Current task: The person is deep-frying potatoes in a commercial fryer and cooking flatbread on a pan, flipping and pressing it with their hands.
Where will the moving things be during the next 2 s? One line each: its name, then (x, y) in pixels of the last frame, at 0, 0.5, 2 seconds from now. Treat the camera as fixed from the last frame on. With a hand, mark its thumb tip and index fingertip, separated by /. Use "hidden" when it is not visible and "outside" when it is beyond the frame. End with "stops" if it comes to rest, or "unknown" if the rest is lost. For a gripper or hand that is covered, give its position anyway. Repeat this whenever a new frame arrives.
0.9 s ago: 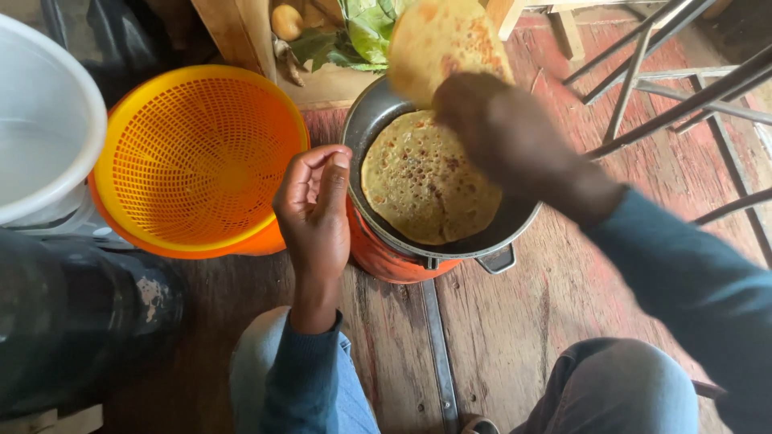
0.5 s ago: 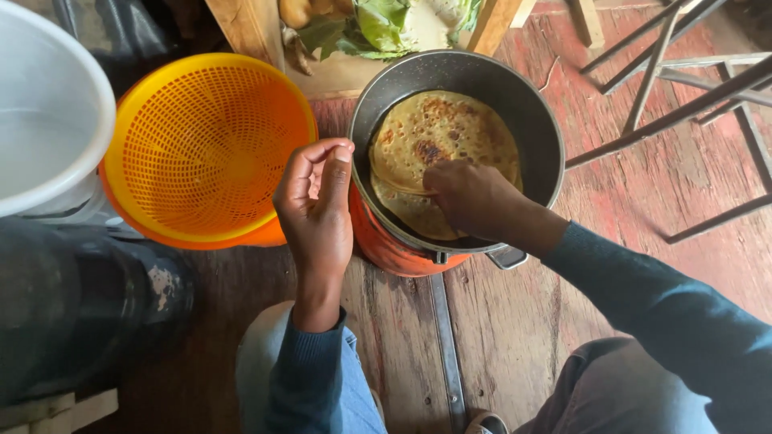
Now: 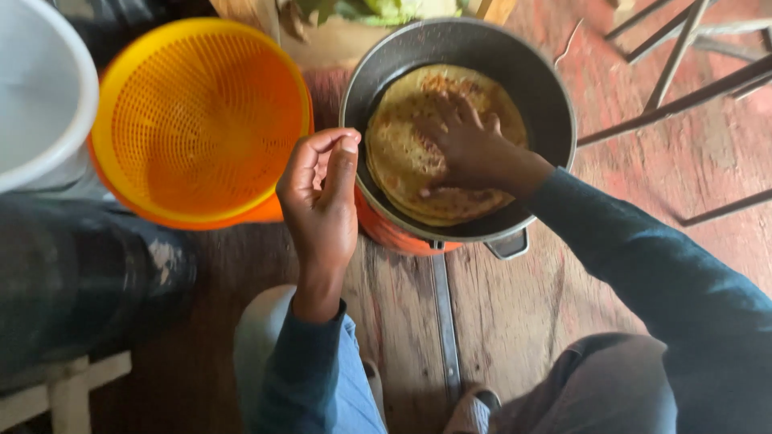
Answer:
round browned flatbread: (446, 142) (465, 128) (465, 128)
left hand: (348, 150)/(353, 143) (536, 271)/(537, 263) unknown
right hand: (418, 205)/(412, 127) (510, 287)/(504, 260) unknown

